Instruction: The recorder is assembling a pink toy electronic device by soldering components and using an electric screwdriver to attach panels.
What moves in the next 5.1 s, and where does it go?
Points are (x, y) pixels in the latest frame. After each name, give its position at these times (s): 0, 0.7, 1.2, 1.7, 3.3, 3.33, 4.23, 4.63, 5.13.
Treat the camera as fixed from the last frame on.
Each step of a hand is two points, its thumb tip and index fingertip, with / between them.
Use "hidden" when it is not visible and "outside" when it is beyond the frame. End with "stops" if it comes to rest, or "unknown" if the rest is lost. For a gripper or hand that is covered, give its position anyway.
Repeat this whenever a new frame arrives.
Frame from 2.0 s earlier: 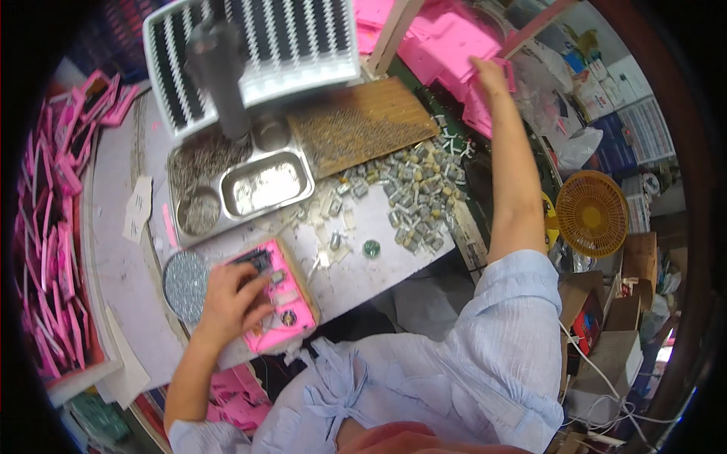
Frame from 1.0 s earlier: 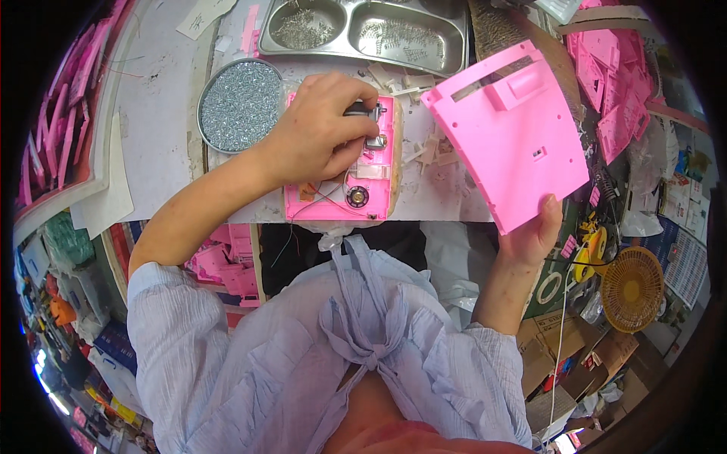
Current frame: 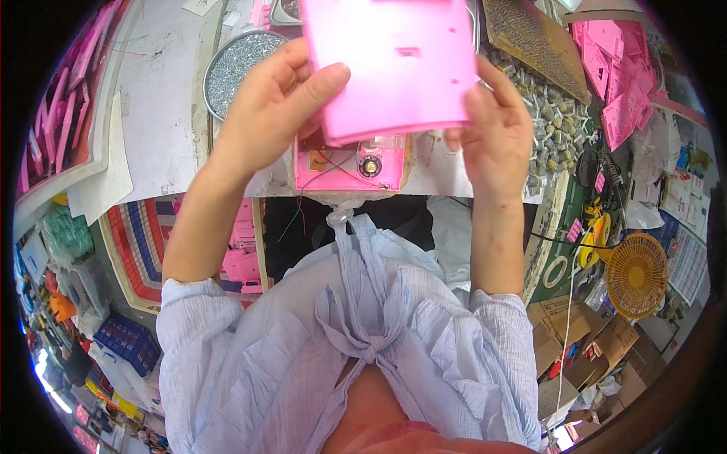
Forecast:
pink plastic back panel: (392, 54) (474, 97) (374, 115) (351, 126) stops
left hand: (345, 76)/(353, 50) (385, 153)/(386, 109) (343, 140)/(319, 73) (313, 165)/(292, 119) (313, 85)/(296, 88) (311, 85)/(293, 89) (366, 129)/(364, 130) (371, 123)/(380, 111) (323, 98)/(326, 85)
right hand: (483, 89)/(476, 59) (532, 149)/(518, 119) (405, 172)/(438, 128) (384, 173)/(400, 114) (389, 49)/(394, 43) (397, 55)/(400, 50) (408, 99)/(409, 88) (400, 70)/(399, 64) (405, 51)/(404, 39)

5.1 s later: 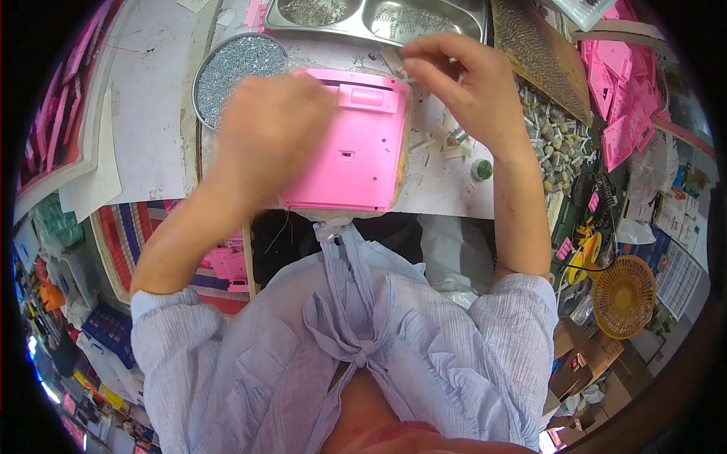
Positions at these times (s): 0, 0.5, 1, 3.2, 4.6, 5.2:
gray electric screwdriver: hidden hidden hidden hidden (559, 206) (525, 273)
left hand: (316, 112)/(319, 98) (221, 87)/(218, 85) (331, 164)/(332, 155) (221, 77)/(215, 74) (245, 83)/(242, 76) (224, 56)/(216, 60)
right hand: (407, 65)/(406, 51) (399, 138)/(400, 127) (390, 144)/(388, 134) unknown

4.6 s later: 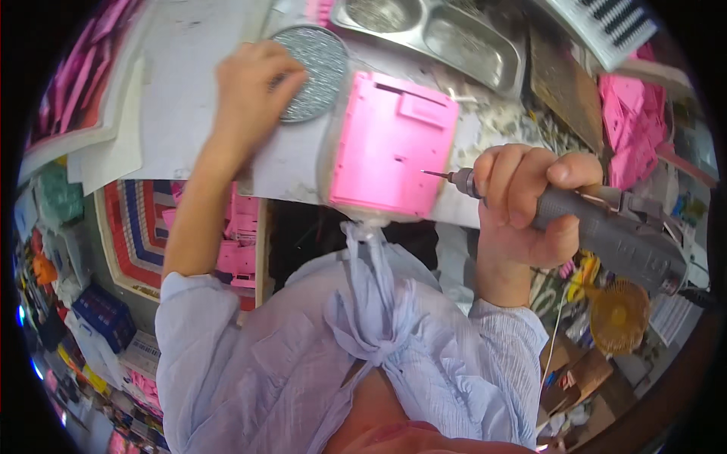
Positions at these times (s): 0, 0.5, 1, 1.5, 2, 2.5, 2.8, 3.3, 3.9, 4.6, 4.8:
gray electric screwdriver: (579, 224) (548, 281) (533, 287) (545, 290) (564, 233) (553, 207) (548, 206) (595, 161) (559, 88) (594, 175) (588, 168)
left hand: (297, 74)/(294, 67) (278, 43)/(267, 46) (398, 188)/(411, 176) (402, 191)/(417, 177) (403, 196)/(408, 184) (394, 198)/(398, 185) (383, 176)/(391, 162) (379, 170)/(383, 163) (378, 171)/(384, 162) (362, 161)/(362, 160) (360, 161)/(360, 160)
right hand: (567, 258)/(559, 170) (487, 289)/(503, 239) (456, 281)/(472, 243) (478, 285)/(494, 260) (479, 210)/(491, 195) (451, 191)/(454, 164) (458, 188)/(462, 164) (571, 170)/(559, 115) (460, 83)/(469, 76) (533, 155)/(527, 118) (500, 147)/(507, 113)

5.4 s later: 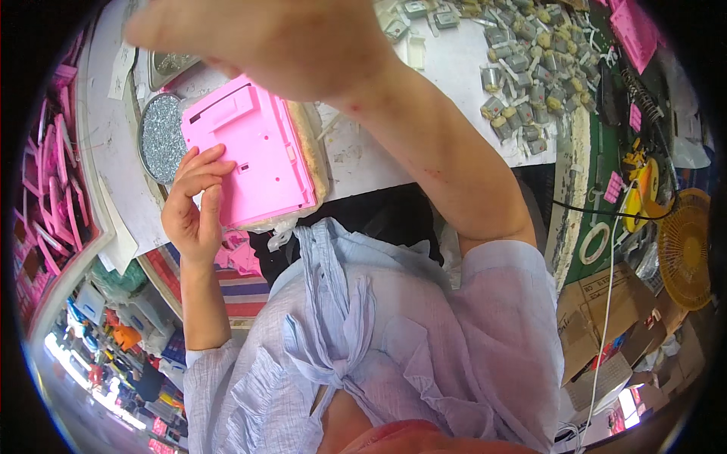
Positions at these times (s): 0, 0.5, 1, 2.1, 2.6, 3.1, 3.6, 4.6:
gray electric screwdriver: outside outside (248, 5) hidden hidden hidden outside (103, 182)
left hand: (213, 182)/(218, 180) (206, 183)/(211, 184) (216, 191)/(212, 203) (187, 178)/(176, 178) unknown
right hand: (150, 33)/(186, 29) (153, 21)/(188, 7) (165, 57)/(183, 43) (156, 29)/outside (142, 19)/outside (129, 40)/(143, 23) (174, 60)/(183, 37) (120, 196)/(145, 99)

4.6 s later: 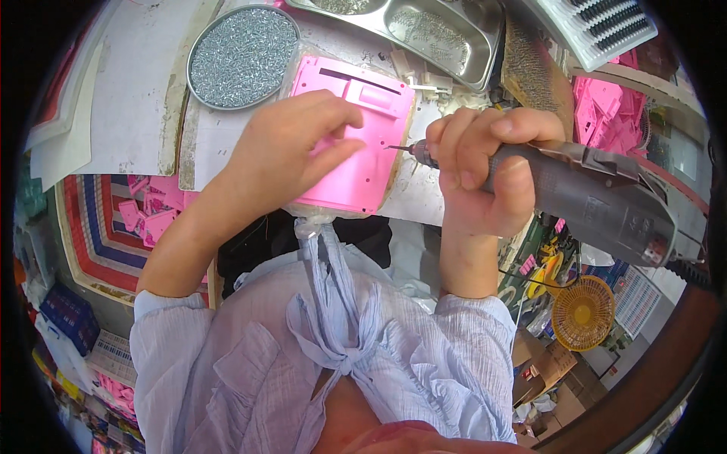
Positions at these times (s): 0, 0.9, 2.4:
gray electric screwdriver: (562, 193) (517, 188) (521, 281)
left hand: (356, 142)/(353, 129) (347, 176)/(359, 147) (361, 201)/(371, 181)
right hand: (523, 179)/(512, 117) (412, 151)/(435, 137) (471, 295)/(484, 217)

